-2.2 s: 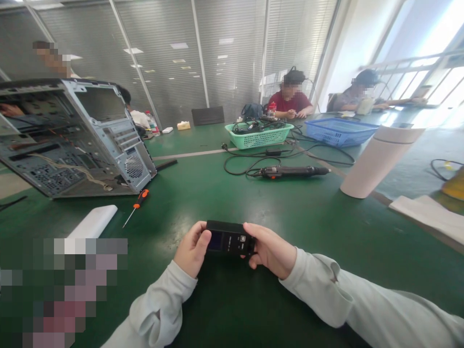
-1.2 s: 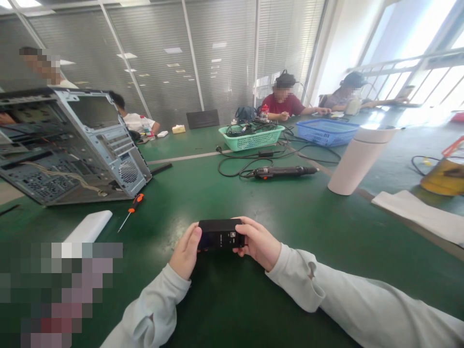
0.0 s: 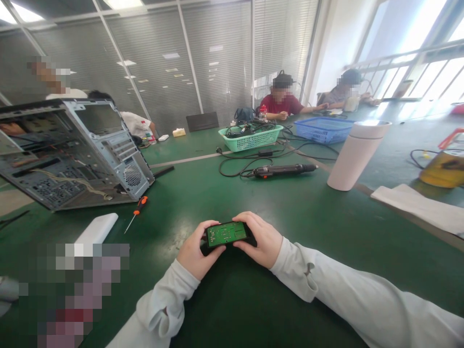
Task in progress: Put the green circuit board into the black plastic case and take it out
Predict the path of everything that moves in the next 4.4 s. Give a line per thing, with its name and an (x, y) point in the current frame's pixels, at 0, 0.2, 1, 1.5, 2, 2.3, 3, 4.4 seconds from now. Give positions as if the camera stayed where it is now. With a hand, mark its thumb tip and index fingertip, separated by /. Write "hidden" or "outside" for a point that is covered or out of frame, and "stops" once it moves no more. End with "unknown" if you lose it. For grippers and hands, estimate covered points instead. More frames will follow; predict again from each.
black plastic case: (226, 238) (228, 239) (232, 245) (221, 246) (215, 244) (217, 243) (221, 239) (228, 237)
green circuit board with display: (226, 233) (228, 234) (232, 238) (225, 237) (214, 232) (214, 222) hidden hidden
left hand: (222, 246)/(218, 227) (226, 250)/(220, 229) (229, 256)/(223, 234) (225, 252)/(219, 233) stops
right hand: (236, 242)/(234, 223) (238, 243)/(235, 223) (235, 251)/(232, 229) (217, 244)/(214, 230) (214, 237)/(214, 230) (215, 223)/(213, 216) unknown

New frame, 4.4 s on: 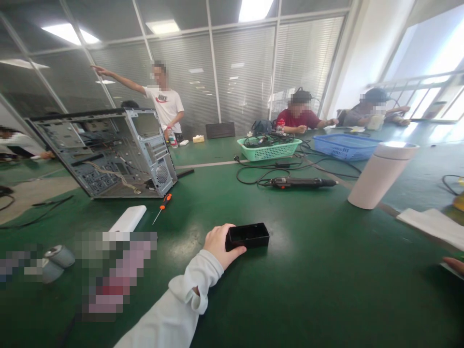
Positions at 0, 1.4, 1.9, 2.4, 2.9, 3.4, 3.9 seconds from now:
black plastic case: (247, 237) (248, 237) (250, 233) (251, 234) (260, 225) (248, 233) (249, 230)
left hand: (241, 249)/(237, 231) (241, 250)/(236, 232) (240, 241)/(238, 222) (231, 227)/(232, 218) (231, 230)/(238, 219) (222, 225)/(232, 214) (226, 228)/(231, 211)

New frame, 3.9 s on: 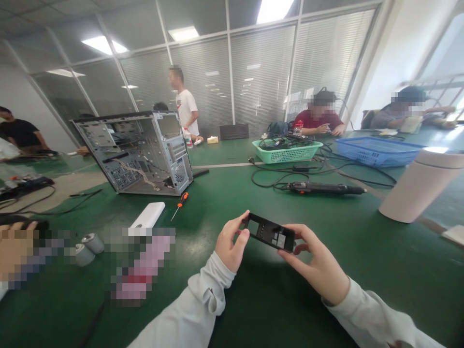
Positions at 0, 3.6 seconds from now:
left hand: (246, 229)/(250, 212) (251, 237)/(257, 230)

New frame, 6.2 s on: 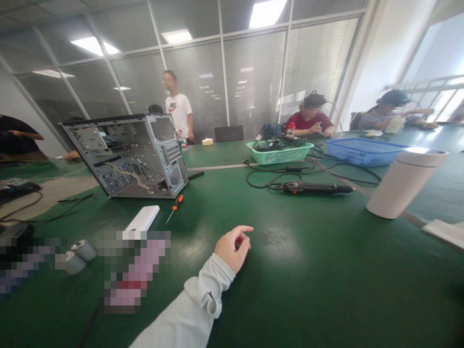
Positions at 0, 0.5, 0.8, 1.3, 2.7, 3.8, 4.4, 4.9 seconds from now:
black plastic case: hidden hidden (271, 240) (264, 236) (260, 245) (263, 241) (262, 243) (254, 245)
green circuit board with display: hidden hidden (270, 237) (266, 233) (262, 240) (268, 236) (266, 236) (259, 237)
left hand: (246, 239)/(253, 231) (244, 236)/(252, 230) (241, 229)/(248, 222) (248, 237)/(250, 224) (240, 223)/(238, 247) (257, 249)/(253, 229) (258, 253)/(252, 235) (257, 255)/(250, 237)

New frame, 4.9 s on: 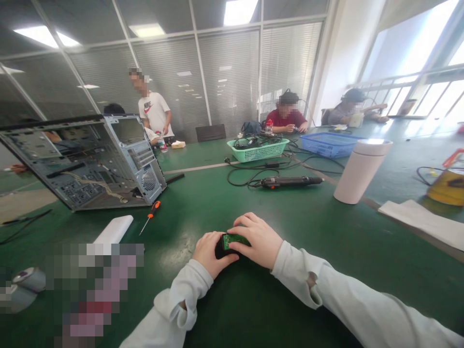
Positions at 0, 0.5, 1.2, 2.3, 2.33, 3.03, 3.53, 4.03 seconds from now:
black plastic case: (232, 247) (231, 246) (232, 246) (241, 243) (240, 243) (240, 243) (240, 242) (236, 237)
green circuit board with display: (233, 240) (231, 224) (249, 222) (283, 233) (296, 231) (377, 244) outside outside
left hand: (236, 257)/(229, 239) (235, 256)/(229, 241) (235, 256)/(229, 239) (235, 256)/(229, 239) (235, 256)/(229, 239) (234, 255)/(229, 238) (233, 254)/(230, 237) (224, 236)/(217, 223)
right hand: (232, 244)/(229, 233) (231, 219)/(230, 214) (243, 207)/(232, 213) (278, 227)/(283, 221) (292, 230)/(297, 222) unknown

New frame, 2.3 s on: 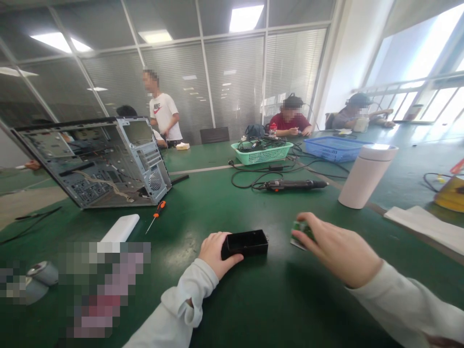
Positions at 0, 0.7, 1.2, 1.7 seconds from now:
green circuit board with display: (301, 233) (382, 247) outside outside
left hand: (239, 256)/(233, 239) (238, 256)/(233, 239) (237, 255)/(234, 238) (230, 236)/(223, 223)

